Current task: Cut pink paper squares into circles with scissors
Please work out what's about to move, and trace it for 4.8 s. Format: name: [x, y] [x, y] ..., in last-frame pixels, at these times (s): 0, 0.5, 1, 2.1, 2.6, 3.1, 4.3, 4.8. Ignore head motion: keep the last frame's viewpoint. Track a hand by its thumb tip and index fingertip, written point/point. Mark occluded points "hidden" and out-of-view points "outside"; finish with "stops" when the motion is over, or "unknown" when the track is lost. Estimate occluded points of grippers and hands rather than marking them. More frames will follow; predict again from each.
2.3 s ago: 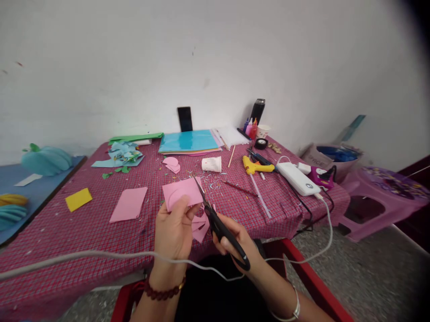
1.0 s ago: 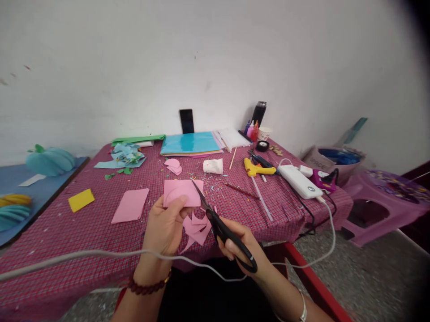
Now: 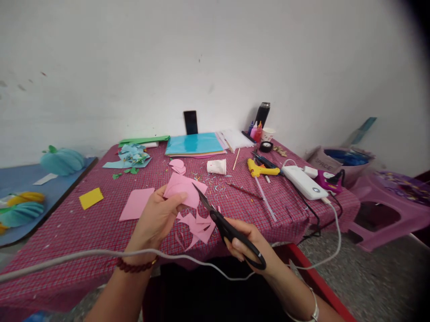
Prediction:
black-handled scissors: [224, 225] [225, 228] [225, 229] [227, 230] [230, 229] [228, 229] [240, 199] [240, 199]
folded pink paper piece: [185, 190] [184, 193] [194, 204] [191, 206] [191, 204] [188, 207] [207, 227] [215, 210]
pink semicircle paper template: [180, 194] [181, 198] [192, 209] [189, 211] [189, 209] [186, 212] [206, 230] [214, 212]
left hand: [190, 197]/[184, 194] [188, 199]/[186, 197] [198, 210]/[198, 207] [196, 213]/[195, 210] [196, 212]/[196, 209] [190, 217]/[194, 213] [212, 236]/[221, 227] [210, 209]/[212, 214]
right hand: [233, 242]/[213, 219] [236, 247]/[214, 222] [235, 247]/[212, 224] [236, 246]/[217, 231] [237, 243]/[217, 226] [236, 248]/[218, 224] [214, 245]/[219, 243] [217, 217]/[222, 223]

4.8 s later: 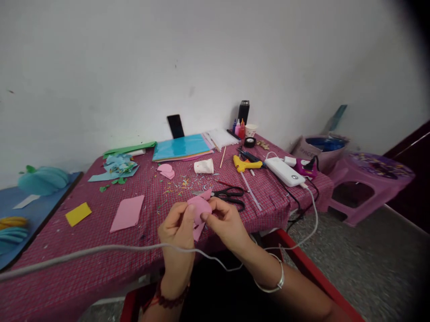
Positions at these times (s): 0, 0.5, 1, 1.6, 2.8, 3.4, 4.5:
black-handled scissors: [223, 194] [214, 196] [227, 197] [223, 221] [214, 219] [213, 217] [217, 217]
folded pink paper piece: [200, 208] [178, 196] [163, 204] [175, 202] [191, 211] stops
pink semicircle paper template: [198, 210] [177, 201] [161, 209] [174, 207] [190, 215] stops
left hand: [194, 208]/[197, 213] [182, 196]/[178, 196] [166, 200]/[161, 201] [178, 198]/[175, 197] [197, 203]/[194, 201] [199, 203]/[195, 202] [199, 204]/[197, 202]
right hand: [201, 214]/[207, 219] [218, 203]/[215, 203] [225, 204]/[221, 193] [226, 242]/[212, 219] [216, 234]/[202, 215] [215, 233]/[207, 225] [218, 233]/[207, 225]

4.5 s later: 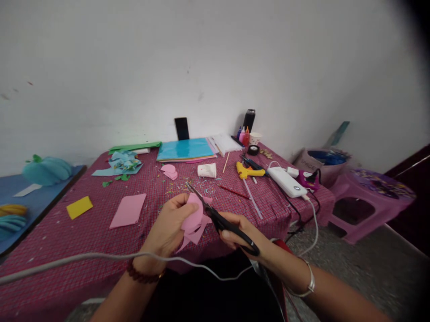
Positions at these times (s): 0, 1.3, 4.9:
black-handled scissors: [220, 221] [226, 225] [216, 204]
folded pink paper piece: [193, 213] [195, 216] [183, 222]
left hand: [204, 206]/[202, 204] [205, 213]/[199, 213] [125, 226]/[135, 206]
right hand: [222, 236]/[210, 228] [233, 240]/[218, 231] [192, 226]/[185, 221]

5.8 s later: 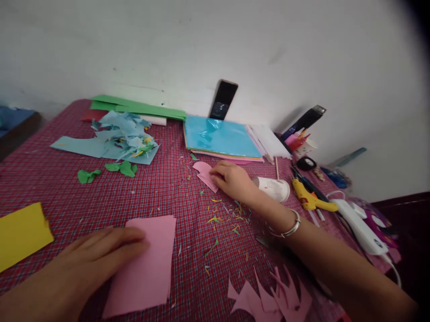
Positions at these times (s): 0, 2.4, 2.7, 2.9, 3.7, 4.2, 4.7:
pink semicircle paper template: [210, 175] [210, 174] [211, 170] [213, 167] [232, 220] [250, 271] [250, 271]
right hand: [212, 176]/[209, 178] [208, 174]/[208, 173] [209, 169]/[210, 175] [219, 163]/[216, 165] [214, 311]/[202, 301] [166, 309]/[160, 298] [169, 288]/[165, 302]

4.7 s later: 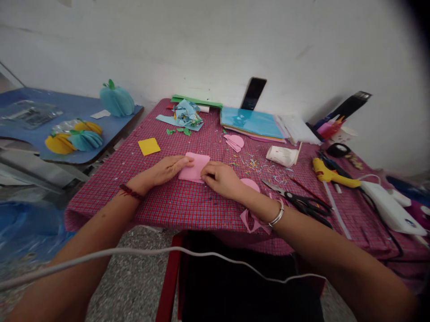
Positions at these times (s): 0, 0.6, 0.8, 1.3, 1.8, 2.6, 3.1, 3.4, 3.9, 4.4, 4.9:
pink paper square: [195, 167] [196, 157] [196, 144] [309, 195] [309, 189] [306, 193] [297, 203] [292, 201] [291, 198] [341, 264] [212, 175]
left hand: [188, 162]/[194, 168] [183, 157]/[191, 153] [179, 158]/[205, 151] [280, 213]/[330, 234] [321, 205]/[322, 206] [321, 205]/[300, 185] [309, 208]/[296, 213] [304, 203]/[295, 201] [305, 210]/[287, 199] [344, 265]/[338, 272] [233, 194]/[235, 203]
right hand: [205, 176]/[202, 181] [213, 155]/[211, 156] [261, 140]/[234, 154] [383, 198]/[344, 191] [376, 207]/[342, 195] [348, 215]/[342, 206] [335, 217]/[333, 215] [328, 215]/[326, 215] [324, 221]/[307, 212] [385, 265]/[368, 268] [326, 185]/[318, 194]

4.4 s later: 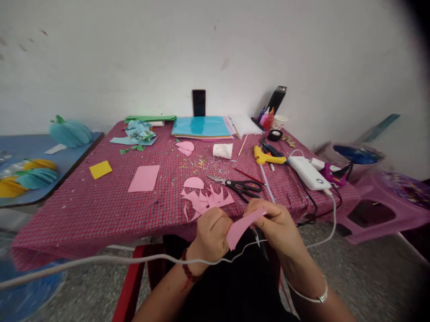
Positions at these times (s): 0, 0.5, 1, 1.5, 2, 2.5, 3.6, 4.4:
pink semicircle paper template: [193, 182] [193, 182] [191, 182] [181, 186] [188, 190] [189, 190] stops
pink paper square: [243, 225] [125, 184] [136, 182] [171, 187] [184, 188] [186, 188] [189, 186] [191, 189]
left hand: [233, 225]/[235, 232] [128, 193]/[129, 199] [132, 186]/[132, 188] [171, 185]/[172, 184] [180, 181]/[185, 185] [183, 183]/[187, 186] [188, 189]/[186, 184] [191, 190]/[189, 186]
right hand: [250, 215]/[248, 222] [223, 170]/[221, 177] [197, 187]/[200, 181] [186, 182]/[194, 185] [192, 187]/[198, 189] [193, 188]/[199, 191] [202, 184]/[202, 202] [207, 187]/[210, 206]

